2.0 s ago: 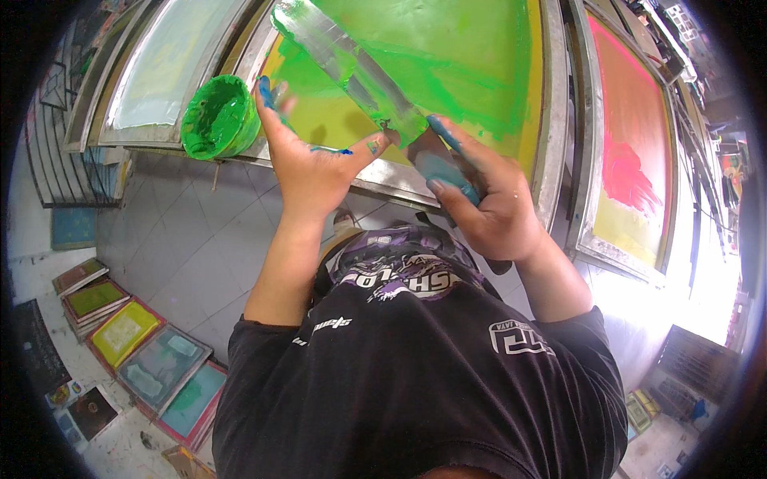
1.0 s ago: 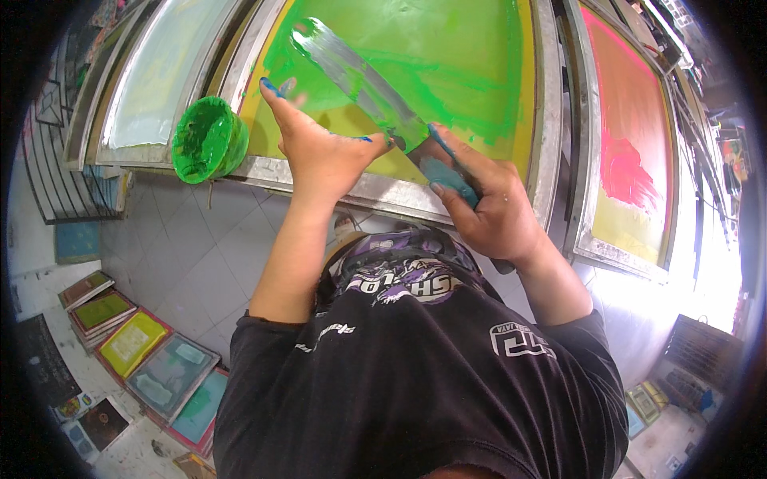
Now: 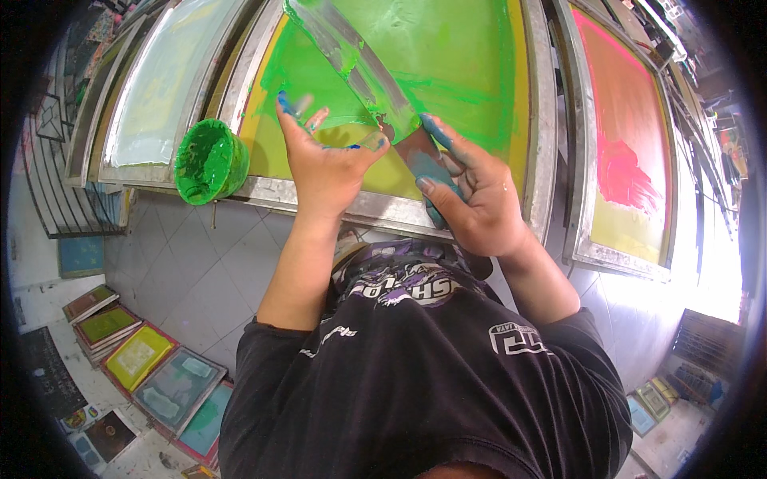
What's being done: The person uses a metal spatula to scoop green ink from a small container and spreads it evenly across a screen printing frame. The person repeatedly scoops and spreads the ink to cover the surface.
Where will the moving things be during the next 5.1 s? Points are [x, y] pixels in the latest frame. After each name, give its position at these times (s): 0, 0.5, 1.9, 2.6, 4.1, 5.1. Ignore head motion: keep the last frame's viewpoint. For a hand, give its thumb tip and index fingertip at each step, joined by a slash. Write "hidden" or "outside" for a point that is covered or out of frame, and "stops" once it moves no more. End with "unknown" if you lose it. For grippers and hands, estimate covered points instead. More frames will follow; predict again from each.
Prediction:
long metal ink spatula: [388, 102] [396, 101] [392, 117] [396, 136] [407, 94] [372, 114]
left hand: [388, 136]/[298, 91] [392, 126]/[286, 82] [399, 116]/[222, 129] [394, 112]/[267, 99] [277, 166]/[232, 90] [295, 165]/[409, 99]
right hand: [423, 186]/[427, 116] [429, 180]/[433, 116] [426, 186]/[427, 128] [434, 202]/[426, 150] [438, 183]/[439, 114] [419, 187]/[413, 124]

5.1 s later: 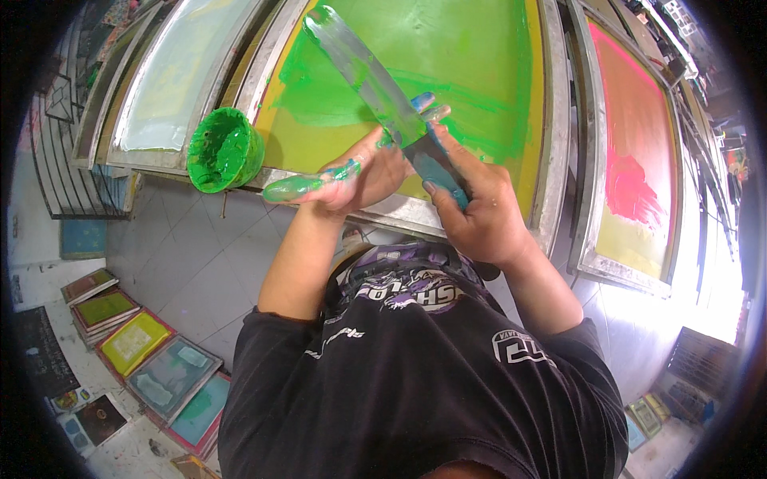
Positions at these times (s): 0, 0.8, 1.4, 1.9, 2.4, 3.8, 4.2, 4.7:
long metal ink spatula: [395, 114] [357, 155] [386, 134] [380, 144] [374, 113] [367, 151] [373, 151] [436, 92]
left hand: [320, 156]/[432, 101] [398, 88]/[419, 68] [407, 95]/[377, 39] [383, 106]/[370, 42] [342, 100]/[408, 52] [413, 134]/[431, 80] [415, 126]/[415, 62] [395, 106]/[364, 66]
right hand: [437, 188]/[435, 126] [413, 238]/[398, 167] [435, 222]/[429, 149] [451, 226]/[441, 152] [420, 190]/[417, 125] [432, 220]/[412, 152] [442, 224]/[423, 155] [453, 178]/[479, 106]

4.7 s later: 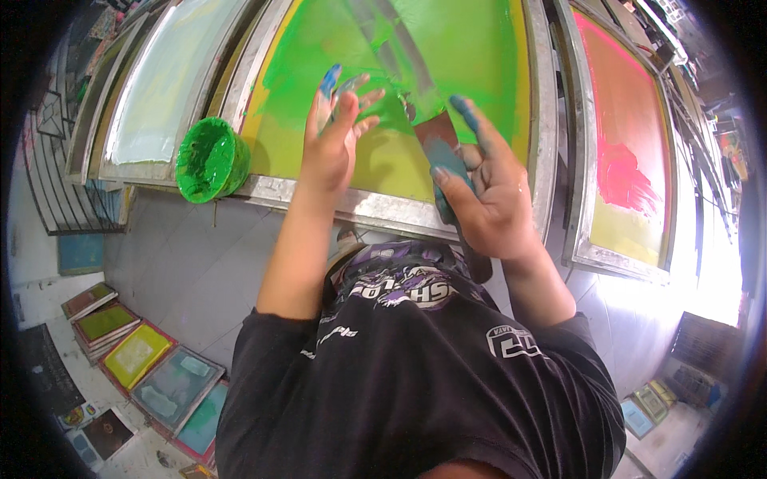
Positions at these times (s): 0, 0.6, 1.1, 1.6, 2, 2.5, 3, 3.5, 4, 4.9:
long metal ink spatula: [413, 90] [400, 91] [392, 93] [385, 103] [378, 118] [379, 145] [390, 153] [342, 189] [349, 176] [323, 164]
left hand: [374, 107]/[343, 68] [429, 144]/[285, 66] [404, 141]/[276, 68] [377, 112]/[218, 86] unknown
right hand: [436, 176]/[459, 101] [420, 167]/[463, 88] [418, 172]/[456, 89] [419, 184]/[447, 99] [421, 198]/[445, 110] [433, 215]/[445, 129] [444, 236]/[450, 140] [424, 251]/[392, 176] [422, 248]/[392, 187] [391, 241]/[367, 170]

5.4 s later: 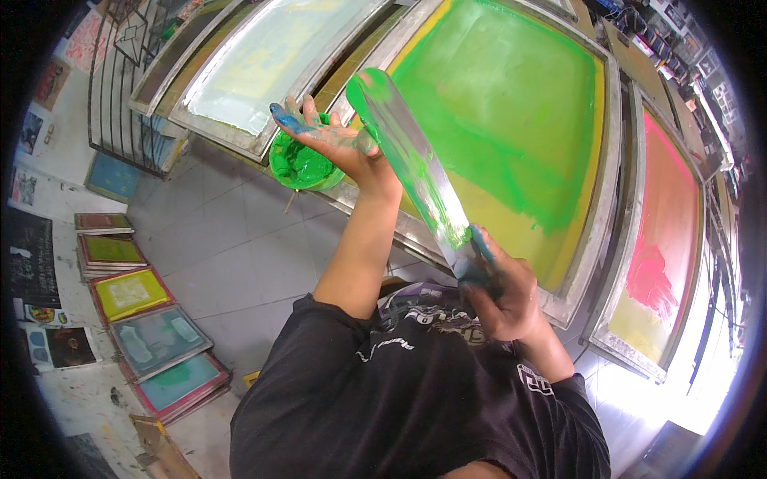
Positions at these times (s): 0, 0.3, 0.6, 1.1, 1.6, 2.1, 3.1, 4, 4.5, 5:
long metal ink spatula: [439, 206] [473, 186] [435, 205] [439, 200] [488, 169] [449, 176] [436, 196] [391, 191] [430, 204] [386, 157]
small green ink container: [307, 153] [307, 153] [307, 153] [307, 153] [307, 153] [314, 154] stops
left hand: [369, 149]/[284, 107] [354, 115]/[324, 70] [376, 118]/[375, 71] [400, 137]/[374, 71] [296, 141]/[319, 90] [345, 198]/[257, 171] [360, 184]/[266, 169] [358, 181]/[272, 173] [362, 180]/[272, 171] [361, 172]/[272, 169]
right hand: [468, 289]/[474, 227] [491, 277]/[497, 213] [474, 280]/[472, 217] [477, 276]/[474, 213] [499, 250]/[503, 187] [477, 238]/[473, 189] [475, 255]/[462, 207] [459, 248]/[421, 212] [516, 252]/[466, 223] [429, 203]/[415, 172]

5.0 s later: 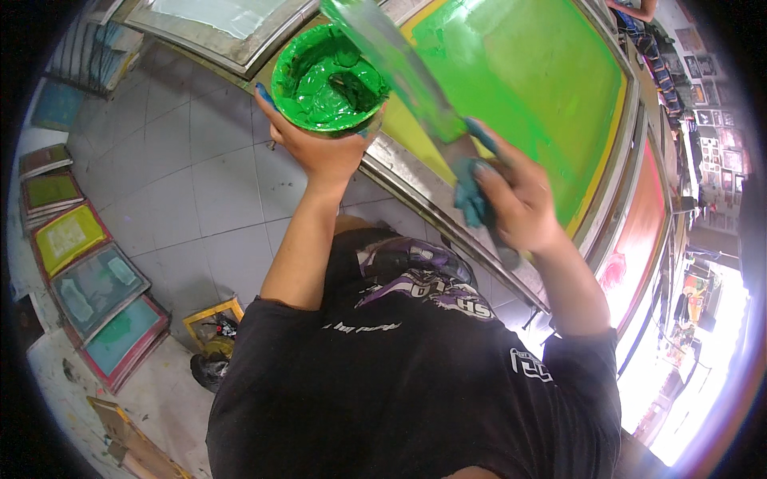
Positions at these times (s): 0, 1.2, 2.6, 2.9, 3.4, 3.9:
long metal ink spatula: [431, 105] [433, 186] [398, 64] [349, 67] [368, 88] [427, 150]
right hand: [477, 175]/[462, 133] [476, 236]/[466, 200] [440, 124]/[429, 100] [408, 137]/[396, 109] [428, 175]/[412, 137] [480, 243]/[468, 200]

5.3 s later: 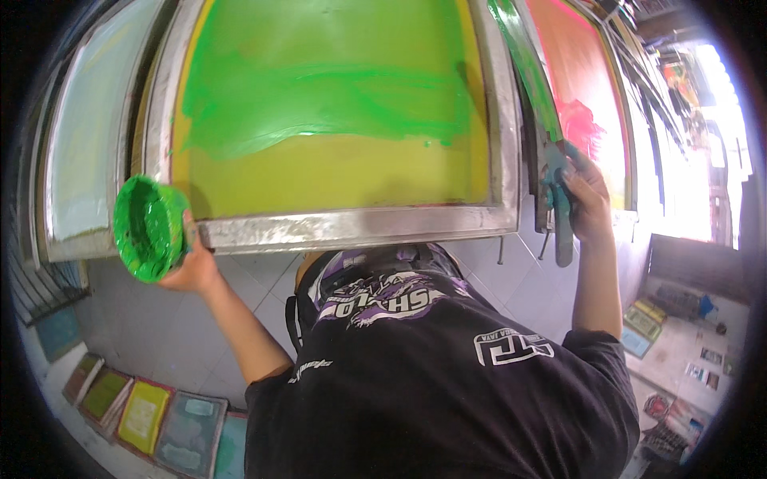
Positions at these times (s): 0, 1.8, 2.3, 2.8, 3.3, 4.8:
long metal ink spatula: [542, 108] [462, 158] [405, 157] [305, 181] [261, 152] [335, 145]
small green ink container: [153, 229] [155, 227] [156, 224] [167, 218] [172, 203] [166, 205]
left hand: [171, 229]/[138, 233] [156, 252]/[140, 222] [195, 232]/[144, 217] [202, 237]/[137, 224] [214, 217]/[128, 228] [211, 215]/[126, 234]
right hand: [562, 170]/[549, 142] [464, 202]/[481, 173] [416, 216]/[429, 178] [354, 245]/[337, 189] [355, 155]/[299, 146] [398, 168]/[381, 139]

